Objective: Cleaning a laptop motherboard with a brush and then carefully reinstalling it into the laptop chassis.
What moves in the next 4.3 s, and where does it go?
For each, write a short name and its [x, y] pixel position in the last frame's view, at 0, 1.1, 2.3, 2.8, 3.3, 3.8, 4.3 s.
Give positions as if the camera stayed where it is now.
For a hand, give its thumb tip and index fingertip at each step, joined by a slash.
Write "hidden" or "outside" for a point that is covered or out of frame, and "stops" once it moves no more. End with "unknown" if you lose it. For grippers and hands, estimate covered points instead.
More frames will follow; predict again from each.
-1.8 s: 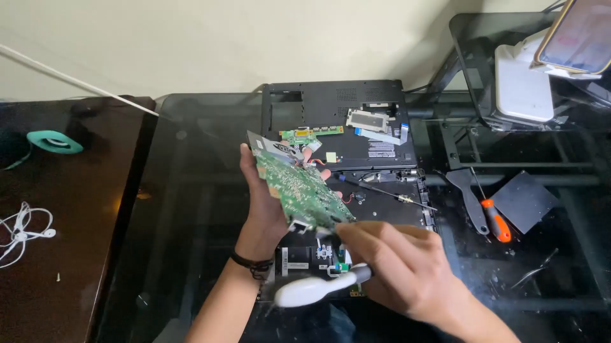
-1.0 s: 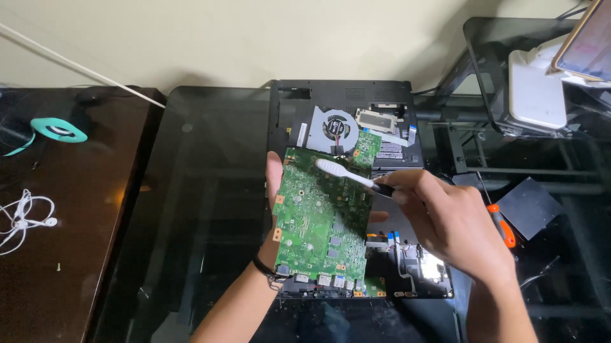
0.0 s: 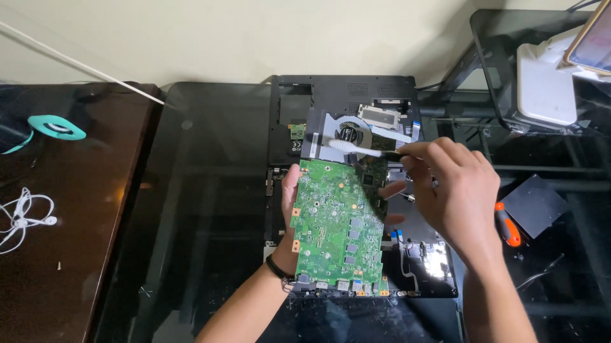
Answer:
white and black toothbrush: [386, 154] [355, 214] [398, 146] [415, 139] [401, 150] [406, 165] [398, 152]
left hand: [294, 167]/[361, 168] [285, 163]/[353, 159] [292, 166]/[374, 163] [290, 165]/[377, 163] [295, 162]/[374, 172] [297, 164]/[389, 172] [298, 166]/[386, 174]
right hand: [415, 155]/[404, 153] [373, 210]/[368, 201] [424, 146]/[422, 150] [445, 140]/[442, 145] [430, 145]/[426, 150] [436, 163]/[434, 173] [423, 151]/[424, 163]

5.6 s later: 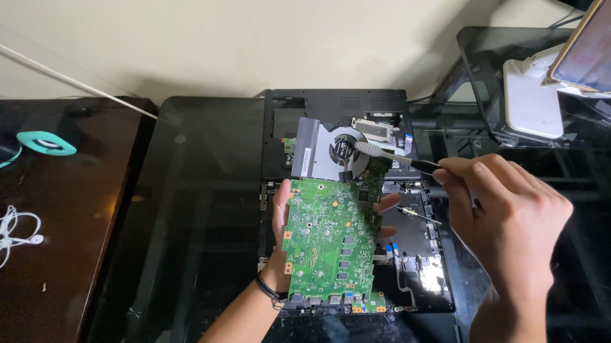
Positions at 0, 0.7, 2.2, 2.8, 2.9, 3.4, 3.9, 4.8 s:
green laptop motherboard with fan: [332, 225] [339, 227] [343, 231] [345, 232] [343, 232] [345, 235] [336, 230] [313, 212]
white and black toothbrush: [417, 164] [377, 186] [368, 187] [369, 189] [372, 189] [385, 174] [394, 169] [344, 234]
left hand: [282, 180]/[380, 185] [293, 182]/[378, 189] [304, 187]/[354, 185] [303, 188]/[359, 189] [303, 189]/[354, 190] [306, 192]/[359, 194] [290, 178]/[376, 178] [256, 166]/[335, 155]
right hand: [446, 157]/[445, 173] [402, 185]/[406, 187] [399, 182]/[396, 191] [393, 187]/[398, 195] [404, 184]/[401, 195] [414, 174]/[408, 175] [422, 169]/[422, 173] [363, 234]/[361, 227]

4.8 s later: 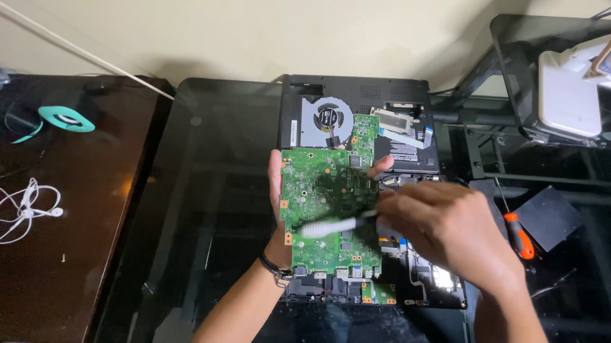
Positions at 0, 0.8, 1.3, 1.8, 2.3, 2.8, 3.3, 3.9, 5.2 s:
white and black toothbrush: [360, 221] [379, 181] [367, 247] [376, 224] [388, 171] [418, 170] [421, 176] [426, 166] [415, 223]
left hand: [273, 149]/[355, 141] [280, 151]/[384, 156] [270, 153]/[366, 142] [269, 148]/[373, 147] [274, 152]/[376, 159] [274, 157]/[377, 161] [274, 156]/[383, 157] [276, 158]/[372, 151] [263, 152]/[357, 141]
right hand: [380, 223]/[378, 215] [406, 182]/[413, 189] [381, 245]/[387, 236] [396, 221]/[402, 217] [412, 172]/[423, 175] [448, 168]/[451, 174] [447, 175]/[454, 175] [452, 164]/[454, 166] [437, 224]/[433, 211]

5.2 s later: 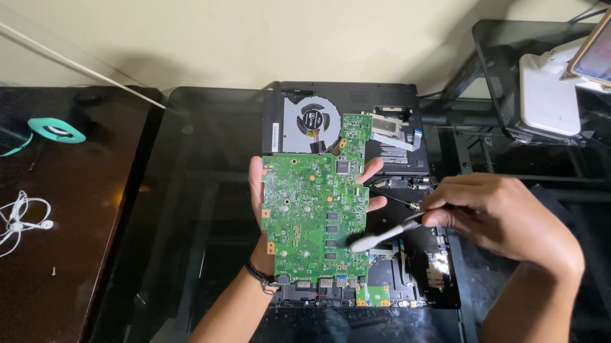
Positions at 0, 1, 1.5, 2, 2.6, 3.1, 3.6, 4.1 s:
green laptop motherboard with fan: [316, 202] [299, 190] [298, 189] [300, 189] [301, 189] [312, 184] [315, 187] [315, 171]
white and black toothbrush: [406, 226] [400, 223] [379, 253] [373, 266] [374, 258] [392, 242] [391, 238] [416, 217]
left hand: [253, 160]/[346, 147] [232, 150]/[331, 127] [232, 149]/[327, 129] [237, 150]/[315, 128] [241, 151]/[326, 134] [256, 150]/[332, 134] [261, 157]/[333, 141] [259, 145]/[332, 129]
right hand: [427, 227]/[423, 214] [422, 220]/[425, 214] [398, 248]/[404, 239] [405, 280]/[407, 258] [397, 268]/[404, 250] [413, 243]/[424, 236] [415, 250]/[415, 238] [440, 229]/[435, 213]

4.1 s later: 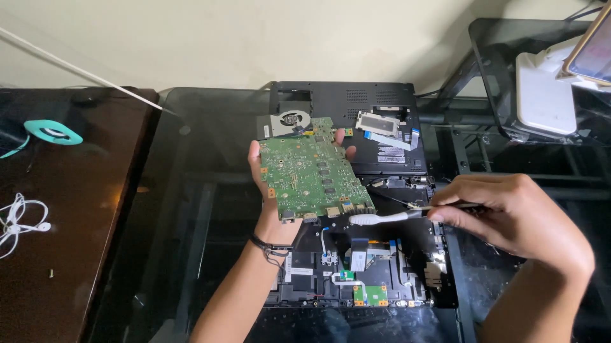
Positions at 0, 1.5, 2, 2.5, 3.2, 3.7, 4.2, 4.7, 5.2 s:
white and black toothbrush: [411, 214] [408, 205] [397, 206] [397, 209] [432, 210] [414, 218] [426, 210] [430, 219] [433, 214]
right hand: [435, 225]/[430, 210] [430, 210]/[428, 202] [417, 214]/[418, 203] [418, 213]/[423, 201] [459, 217]/[464, 206] [440, 225]/[444, 212] [452, 216]/[456, 207] [458, 226]/[461, 216] [460, 222]/[464, 212]

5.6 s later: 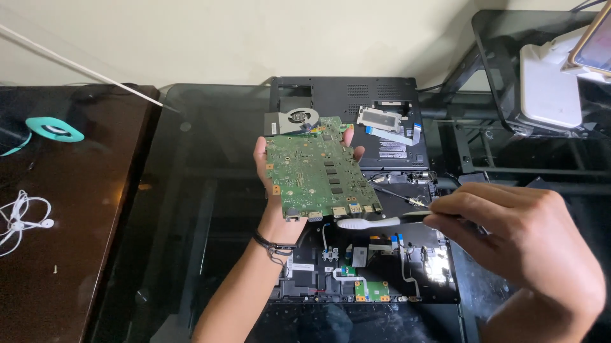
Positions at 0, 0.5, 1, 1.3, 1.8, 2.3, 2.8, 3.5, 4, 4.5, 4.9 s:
white and black toothbrush: [405, 219] [392, 221] [430, 227] [423, 222] [403, 220] [393, 227] [445, 230] [420, 231] [451, 230] [440, 224] [397, 227]
right hand: [429, 223]/[436, 213] [413, 229]/[426, 220] [459, 239]/[468, 218] [448, 227]/[457, 220] [429, 226]/[436, 218] [417, 234]/[432, 225] [473, 242]/[478, 222] [446, 237]/[454, 222] [484, 247]/[481, 221] [467, 232]/[477, 220] [420, 231]/[430, 221]

